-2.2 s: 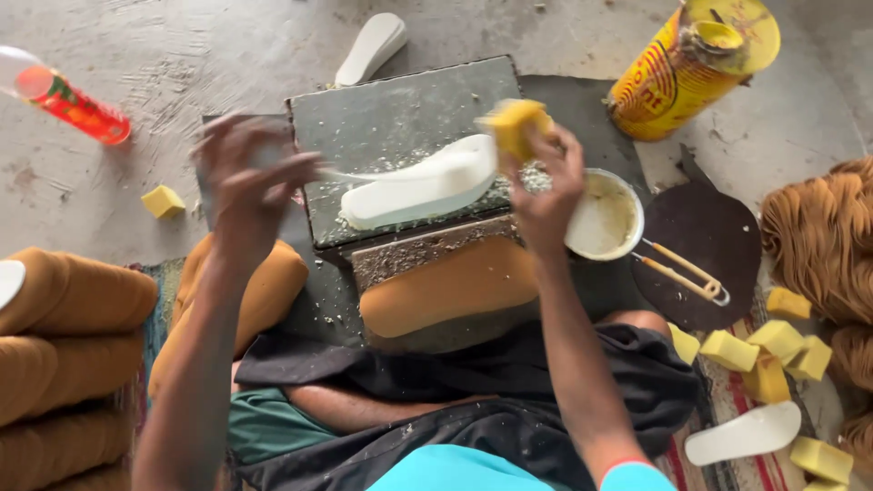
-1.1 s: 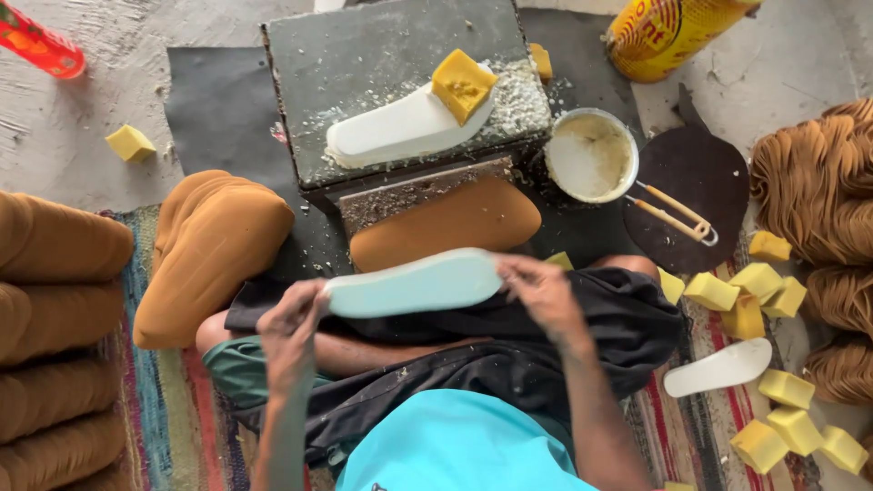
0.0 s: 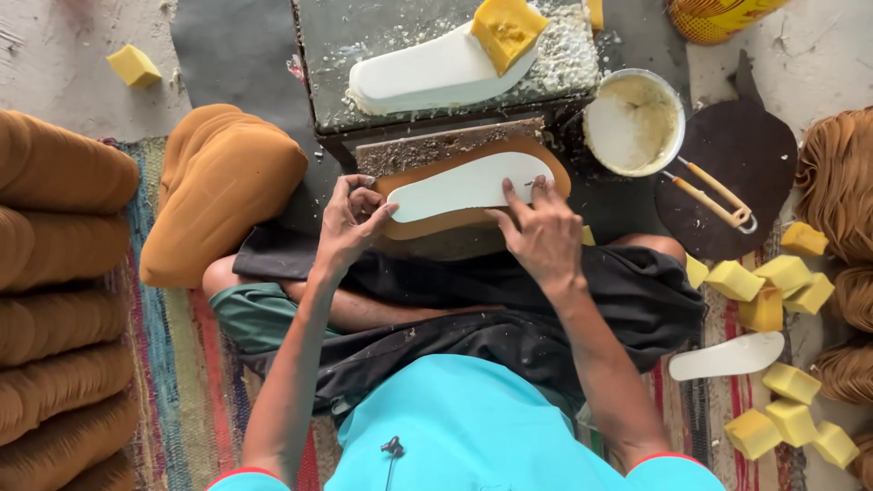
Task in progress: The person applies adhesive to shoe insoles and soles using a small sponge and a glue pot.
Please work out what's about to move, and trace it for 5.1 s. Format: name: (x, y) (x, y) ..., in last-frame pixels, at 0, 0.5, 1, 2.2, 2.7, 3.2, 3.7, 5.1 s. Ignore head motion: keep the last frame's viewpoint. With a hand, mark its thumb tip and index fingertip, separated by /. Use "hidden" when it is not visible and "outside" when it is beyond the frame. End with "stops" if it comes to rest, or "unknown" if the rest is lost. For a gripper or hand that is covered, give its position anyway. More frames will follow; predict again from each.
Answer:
yellow glue sponge: (507, 30) (507, 30) (507, 30) (507, 30) (507, 30) (507, 30) (507, 30) (658, 74)
brown sole sheet: (222, 202) (222, 202) (222, 202) (427, 292) (481, 168) (475, 181) stops
left hand: (392, 207)/(369, 182) (391, 211)/(368, 192) (412, 217)/(446, 175) (337, 322)/(339, 287) (377, 190)/(375, 167) (290, 237)/(285, 216) (219, 290)/(218, 275) (366, 104)/(379, 97)
right hand: (497, 215)/(507, 184) (486, 218)/(502, 185) (487, 223)/(493, 181) (500, 283)/(494, 269) (547, 167)/(552, 153) (583, 192)/(592, 191) (475, 302)/(477, 294) (634, 95)/(664, 73)

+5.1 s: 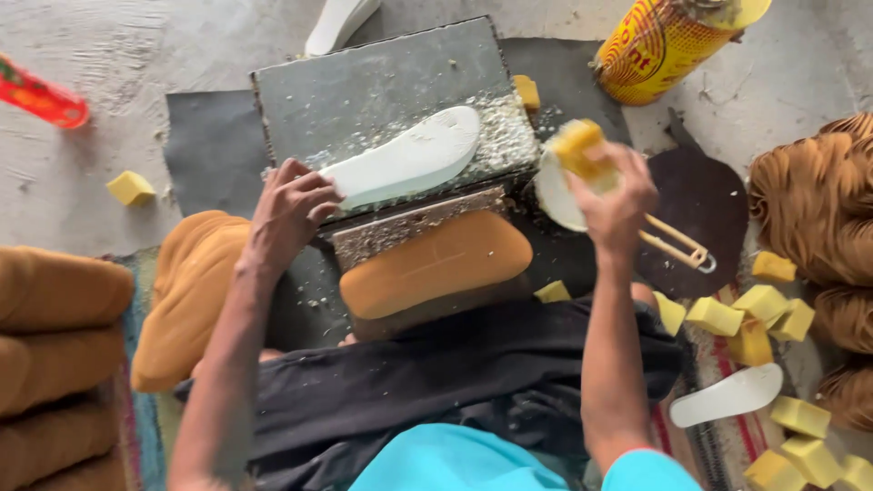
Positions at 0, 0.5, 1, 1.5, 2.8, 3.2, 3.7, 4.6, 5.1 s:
yellow glue sponge: (580, 149) (573, 149) (488, 96) (406, 151) (452, 103) (440, 128) stops
white insole: (401, 160) (401, 160) (401, 160) (401, 160) (342, 158) (362, 291) (443, 242) (434, 255) (434, 254)
left hand: (328, 208)/(337, 202) (324, 199)/(339, 195) (326, 205)/(333, 204) (408, 120)/(421, 93) (253, 186)/(254, 174) (268, 319)/(261, 311) (367, 270)/(329, 237) (375, 278)/(352, 261) (369, 277)/(350, 261)
right hand: (564, 167)/(585, 147) (565, 169)/(583, 144) (454, 131)/(445, 104) (425, 165)/(425, 134) (459, 132)/(475, 103) (482, 250)/(465, 248) (515, 230)/(522, 212) (464, 275)/(463, 245) (462, 275)/(462, 247)

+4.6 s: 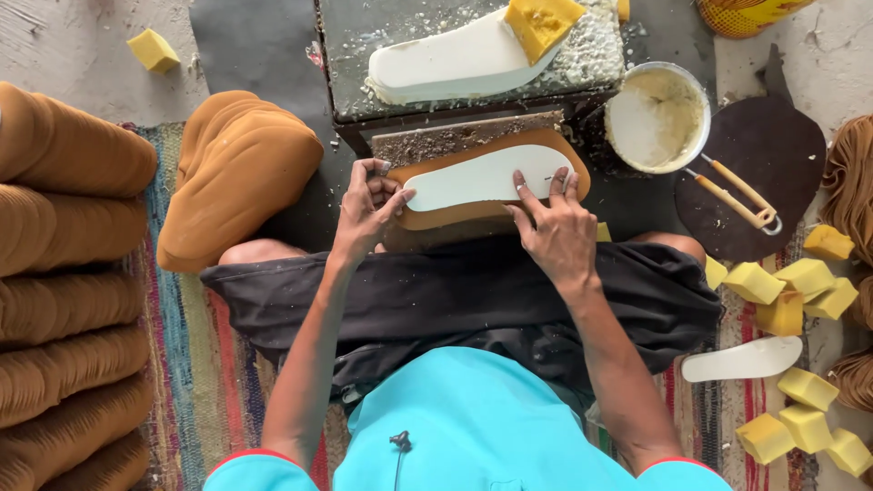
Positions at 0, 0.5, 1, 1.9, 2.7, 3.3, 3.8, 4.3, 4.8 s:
yellow glue sponge: (542, 23) (542, 23) (542, 23) (542, 23) (542, 23) (542, 23) (679, 54) (653, 60) outside
brown sole sheet: (239, 187) (239, 187) (239, 187) (305, 196) (494, 181) stops
left hand: (411, 192)/(387, 169) (405, 190)/(385, 169) (408, 191)/(387, 168) (324, 198)/(343, 179) (390, 184)/(388, 165) (373, 159)/(364, 142) (363, 88)/(384, 76) (355, 88)/(392, 69) (374, 96)/(399, 73)
right hand: (510, 206)/(516, 172) (506, 206)/(512, 174) (505, 208)/(513, 176) (539, 240)/(576, 213) (559, 176)/(563, 167) (581, 162)/(610, 165) (649, 84)/(678, 65) (629, 84)/(653, 51) (507, 40)/outside

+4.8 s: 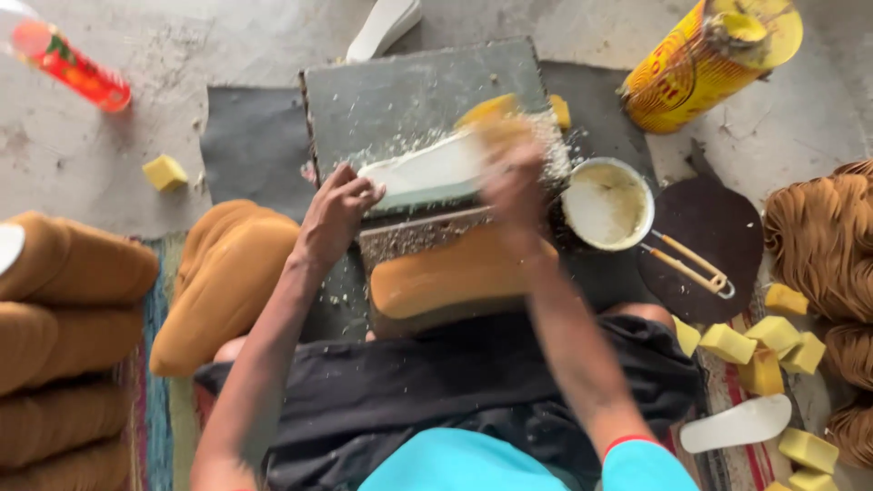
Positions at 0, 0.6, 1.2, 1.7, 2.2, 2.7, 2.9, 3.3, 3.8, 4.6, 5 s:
yellow glue sponge: (494, 120) (405, 129) (424, 181) (547, 118) (490, 148) stops
white insole: (436, 166) (436, 166) (436, 166) (439, 152) (410, 264) (466, 280) (464, 272) (466, 270) (470, 267) stops
left hand: (365, 208)/(386, 190) (483, 132)/(546, 81) (369, 199)/(384, 179) (338, 171)/(334, 150) (314, 293)/(308, 281) (384, 302)/(357, 267) (392, 286)/(366, 258) (394, 286)/(375, 265) (404, 287)/(383, 269) (416, 298)/(409, 280) (242, 252)/(226, 237)
right hand: (472, 160)/(463, 130) (427, 183)/(433, 154) (444, 202)/(428, 166) (525, 161)/(538, 127) (499, 223)/(501, 189) (537, 273)/(556, 256) (531, 269)/(544, 250) (528, 264)/(546, 257) (503, 289)/(498, 262) (506, 295)/(502, 269) (590, 305)/(581, 304)

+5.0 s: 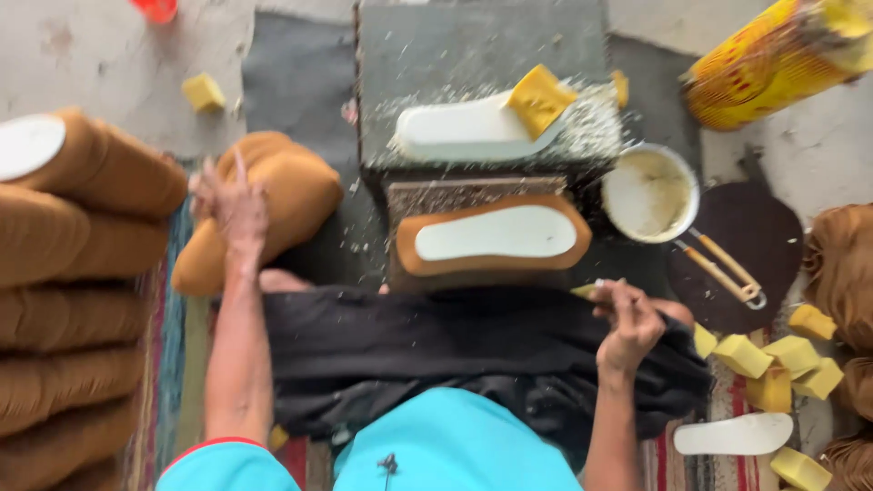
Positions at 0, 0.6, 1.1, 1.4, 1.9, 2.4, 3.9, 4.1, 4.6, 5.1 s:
yellow glue sponge: (540, 100) (540, 100) (540, 100) (540, 100) (540, 100) (600, 92) (682, 198) (689, 215) stops
brown sole sheet: (259, 218) (440, 283) (493, 224) (487, 228) (487, 221) (482, 226) stops
left hand: (271, 185)/(258, 168) (401, 281)/(424, 259) (413, 241)/(409, 213) (407, 239)/(404, 215) (403, 226)/(390, 200) (421, 138)/(417, 116) (430, 149)/(426, 122) (422, 152)/(428, 129) (419, 121)/(433, 63) (255, 35)/outside
right hand: (617, 288)/(607, 286) (479, 279)/(493, 243) (565, 231)/(570, 220) (555, 231)/(562, 224) (564, 224)/(589, 218) (591, 114)/(609, 97) (666, 210)/(682, 198) (681, 204)/(700, 195) (670, 214)/(694, 208) (669, 220)/(694, 219)

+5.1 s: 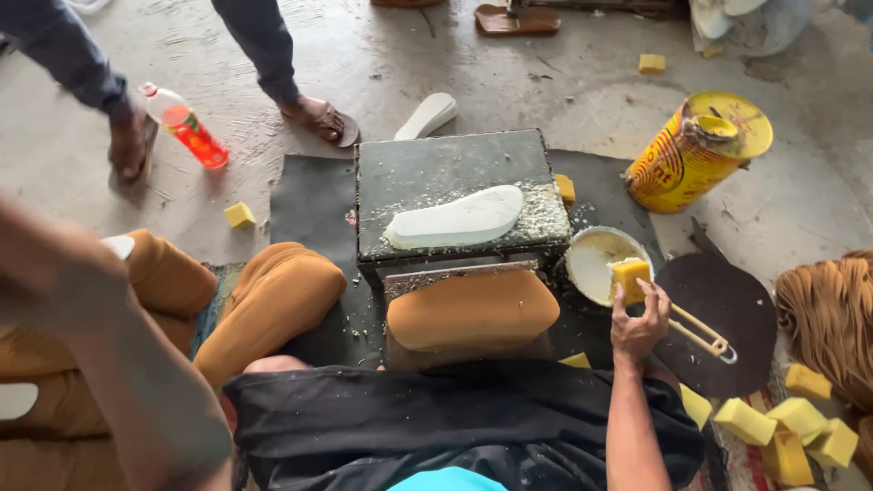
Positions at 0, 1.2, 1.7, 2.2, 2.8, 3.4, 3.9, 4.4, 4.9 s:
yellow glue sponge: (629, 280) (564, 229) (517, 182) (441, 213) (421, 214) (474, 200) stops
white insole: (456, 218) (456, 218) (456, 218) (456, 218) (456, 218) (365, 232) (401, 335) (454, 311) (460, 313)
left hand: (278, 179)/(232, 151) (384, 268)/(386, 249) (398, 249)/(401, 238) (455, 188)/(462, 175) (380, 248)/(390, 228) (301, 260)/(302, 246) (325, 352)/(321, 332) (386, 322)/(366, 298) (398, 326)/(383, 308)
right hand: (621, 288)/(641, 283) (562, 249)/(572, 226) (488, 209)/(491, 198) (450, 225)/(456, 202) (431, 243)/(428, 211) (478, 227)/(478, 198) (477, 322)/(479, 302) (517, 311)/(530, 296) (492, 329)/(490, 303)

